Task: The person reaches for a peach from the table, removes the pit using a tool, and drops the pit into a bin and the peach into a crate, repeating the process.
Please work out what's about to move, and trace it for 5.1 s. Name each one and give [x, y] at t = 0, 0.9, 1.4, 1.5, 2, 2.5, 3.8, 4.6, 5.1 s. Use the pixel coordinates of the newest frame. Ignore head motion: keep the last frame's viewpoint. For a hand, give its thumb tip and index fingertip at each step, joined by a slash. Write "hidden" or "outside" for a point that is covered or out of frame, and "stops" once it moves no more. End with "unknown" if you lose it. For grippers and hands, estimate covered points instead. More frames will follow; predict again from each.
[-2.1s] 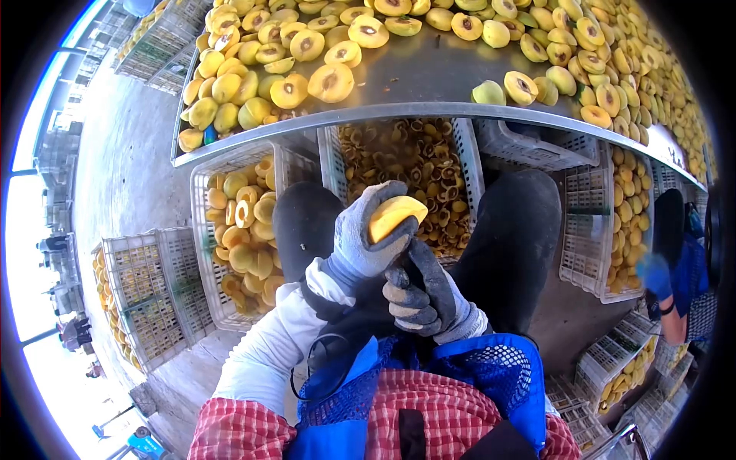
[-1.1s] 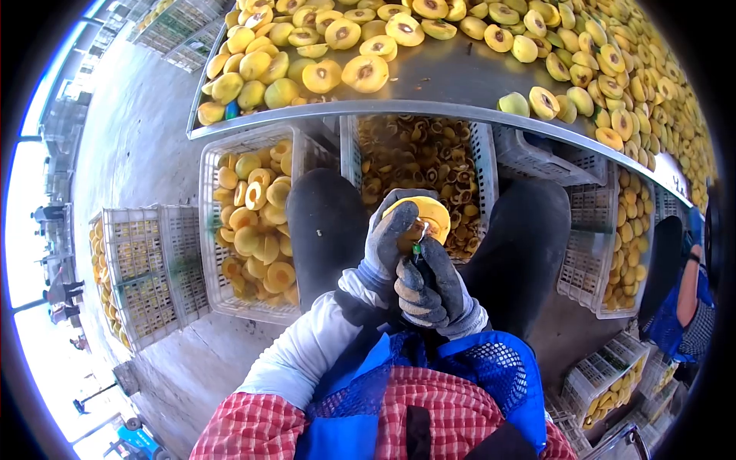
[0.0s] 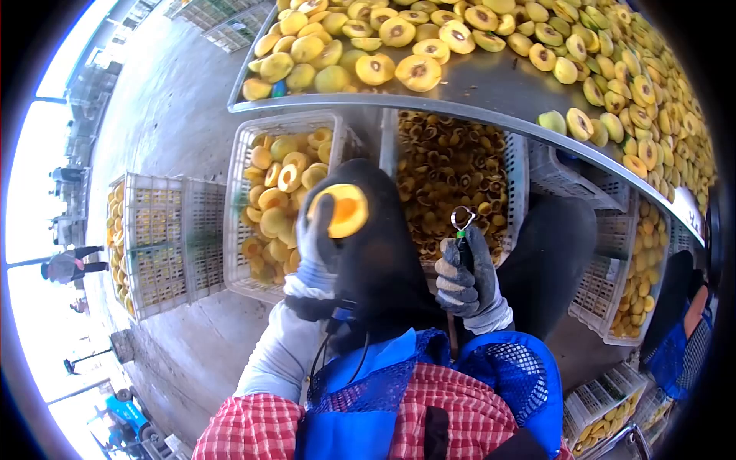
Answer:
pitting tool with metal loop: [461, 231] [459, 213] [511, 178] [509, 164] [470, 207] [466, 225] [437, 236] [463, 202] [506, 168]
yellow peach half: [419, 72] [419, 72] [451, 74] [476, 131] [452, 177] [463, 199] [433, 209] hidden hidden
yellow peach half: [375, 69] [375, 69] [375, 69] [375, 69] [375, 69] [375, 69] [375, 69] [375, 69] [473, 162]
left hand: [328, 199]/[332, 184] [350, 152]/[337, 142] [461, 87]/[436, 60] [481, 127]/[453, 98] [452, 171]/[447, 159] [455, 193]/[456, 184] [412, 192]/[426, 195] [366, 89]/[344, 69] [473, 167]/[477, 119]
right hand: [474, 229]/[458, 258] [464, 221]/[443, 229] [507, 183]/[487, 184] [498, 170]/[490, 162] [465, 219]/[470, 211] [479, 223]/[460, 259] [454, 231]/[438, 270] [475, 205]/[450, 228] [500, 171]/[485, 169]

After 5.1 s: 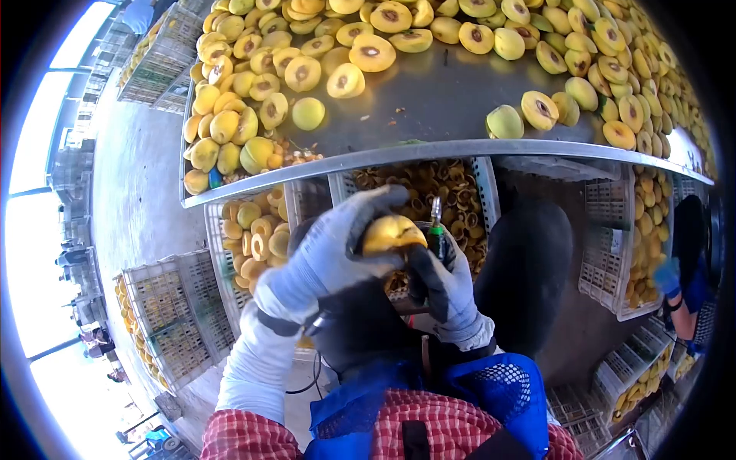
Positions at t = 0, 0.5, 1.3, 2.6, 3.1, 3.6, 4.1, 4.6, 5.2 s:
pitting tool with metal loop: [436, 228] [399, 297] [403, 302] [433, 305] [437, 245] [429, 251] [410, 292] [407, 323] [420, 271]
yellow peach half: [393, 235] [376, 274] [392, 283] hidden hidden hidden hidden hidden hidden
yellow peach half: [345, 80] [345, 80] [345, 80] [345, 80] [360, 83] [385, 231] [394, 269] [413, 280] hidden
peach pit with yellow flesh: hidden hidden hidden [435, 282] [438, 228] hidden hidden hidden hidden
left hand: [391, 246]/[385, 183] [353, 273]/[365, 246] [388, 276]/[391, 266] [279, 275]/[270, 264] [373, 91]/[353, 67] [377, 216]/[381, 194] [381, 263]/[387, 240] [389, 262]/[419, 260] [247, 212]/[234, 199]
right hand: [424, 240]/[413, 233] [392, 313]/[402, 299] [401, 312]/[391, 313] [452, 286]/[419, 326] [447, 244]/[420, 270] [430, 259]/[419, 265] [401, 306]/[402, 288] [427, 308]/[409, 354] [430, 268]/[406, 304]

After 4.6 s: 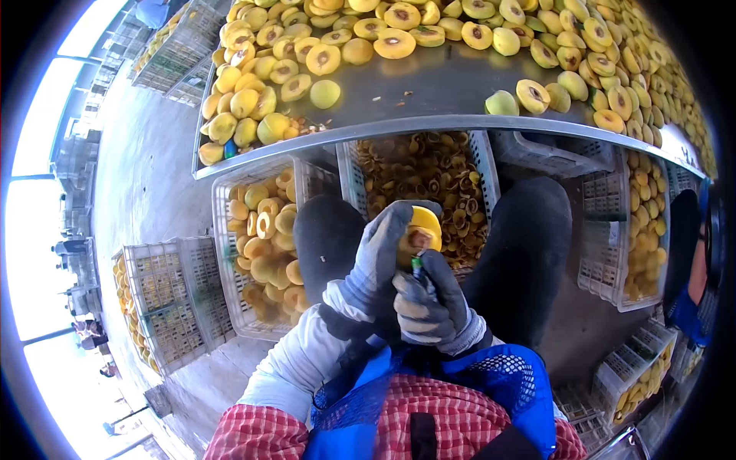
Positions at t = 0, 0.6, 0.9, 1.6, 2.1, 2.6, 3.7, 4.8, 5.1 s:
pitting tool with metal loop: [416, 262] [427, 219] [429, 202] [452, 225] [450, 251] [441, 274] [432, 205] [420, 251] [398, 255]
greenish-yellow peach half: [325, 94] [325, 94] [332, 88] [438, 195] [437, 224] [443, 238] hidden hidden hidden
small yellow peach half: [296, 87] [296, 87] [296, 87] [296, 87] [296, 87] [296, 87] [329, 95] [410, 232] [390, 226]
left hand: [399, 206]/[426, 211] [260, 176]/[249, 165] [338, 96]/[324, 72] [450, 191]/[450, 171] [440, 220]/[445, 202] [423, 219]/[446, 225] [348, 96]/[341, 90] [397, 214]/[419, 213] [390, 225]/[396, 212]
right hand: [436, 250]/[419, 294] [437, 216]/[414, 250] [436, 205]/[415, 234] [446, 238]/[443, 220] [443, 268]/[436, 239] [455, 264]/[439, 312] [445, 202]/[424, 236] [430, 249]/[421, 295] [412, 247]/[400, 291]

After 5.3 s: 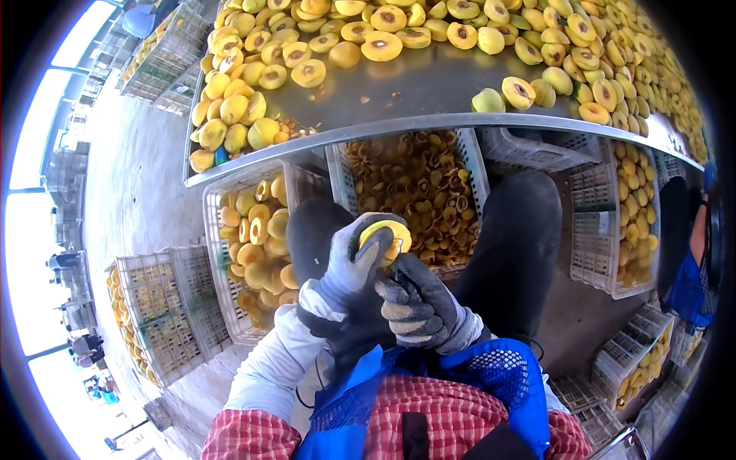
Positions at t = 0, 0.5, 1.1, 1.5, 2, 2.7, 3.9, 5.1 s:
pitting tool with metal loop: [397, 267] [394, 278] [397, 278] [419, 250] [388, 278] [424, 193] [420, 238] [403, 255]
small yellow peach half: [388, 239] [383, 253] [399, 252] [368, 250] [331, 249] hidden hidden hidden
yellow peach half: [308, 72] [308, 72] [308, 72] [308, 72] [308, 72] [327, 67] [408, 217] [410, 230]
left hand: [387, 236]/[393, 221] [379, 245]/[410, 225] [382, 236]/[417, 231] [343, 230]/[376, 228] [338, 248]/[327, 228] [335, 77]/[327, 56] [393, 203]/[398, 198] [378, 208]/[411, 209]
right hand: [407, 256]/[401, 296] [406, 267]/[397, 314] [410, 264]/[407, 308] [431, 242]/[423, 278] [403, 269]/[397, 319] [433, 196]/[411, 222] [418, 249]/[410, 233] [417, 246]/[406, 287]

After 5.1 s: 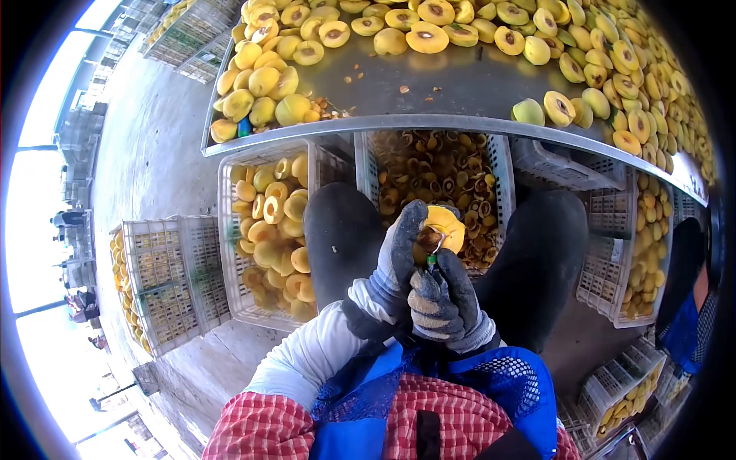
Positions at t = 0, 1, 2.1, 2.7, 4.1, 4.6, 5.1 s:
pitting tool with metal loop: [432, 259] [430, 213] [476, 220] [462, 239] [451, 258] [454, 255] [461, 251]
large yellow peach half: [284, 83] [285, 69] [443, 207] [439, 225] [435, 230] [440, 226] [445, 228]
left hand: [412, 206]/[445, 212] [302, 86]/[277, 65] [437, 188]/[434, 172] [445, 225]/[433, 204] [436, 226]/[432, 213] [443, 224]/[436, 207] [452, 229]/[440, 207]
right hand: [447, 252]/[432, 293] [443, 210]/[423, 243] [471, 238]/[464, 230] [456, 249]/[471, 231] [447, 272]/[435, 262] [449, 271]/[438, 258] [463, 263]/[444, 256]

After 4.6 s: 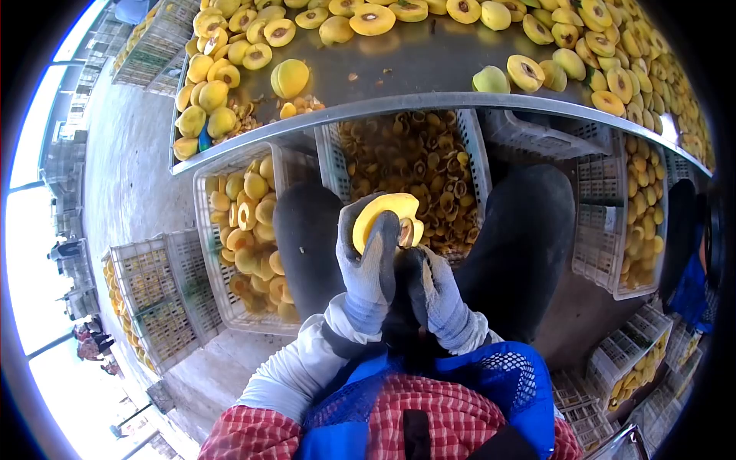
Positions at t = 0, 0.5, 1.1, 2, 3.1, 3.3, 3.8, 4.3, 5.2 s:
pitting tool with metal loop: [413, 247] [416, 243] [437, 223] [403, 263] [398, 260] [397, 259] [389, 272] [369, 283] [391, 255]
large yellow peach half: [386, 220] [387, 222] [397, 207] [383, 237] [383, 234] [394, 238] [387, 242] [360, 253] hidden
left hand: [388, 217]/[382, 199] [394, 223]/[381, 200] [398, 219]/[387, 190] [378, 239]/[378, 209] [393, 237]/[388, 215] [393, 226]/[403, 219] [385, 232]/[397, 218] [356, 243]/[374, 220] [267, 295]/[247, 288]
right hand: [408, 265]/[396, 252] [417, 257]/[398, 250] [424, 234]/[418, 224] [394, 276]/[386, 270] [404, 256]/[390, 299] [405, 259]/[390, 303] [403, 262]/[388, 305] [386, 267]/[369, 317] [408, 249]/[382, 286]

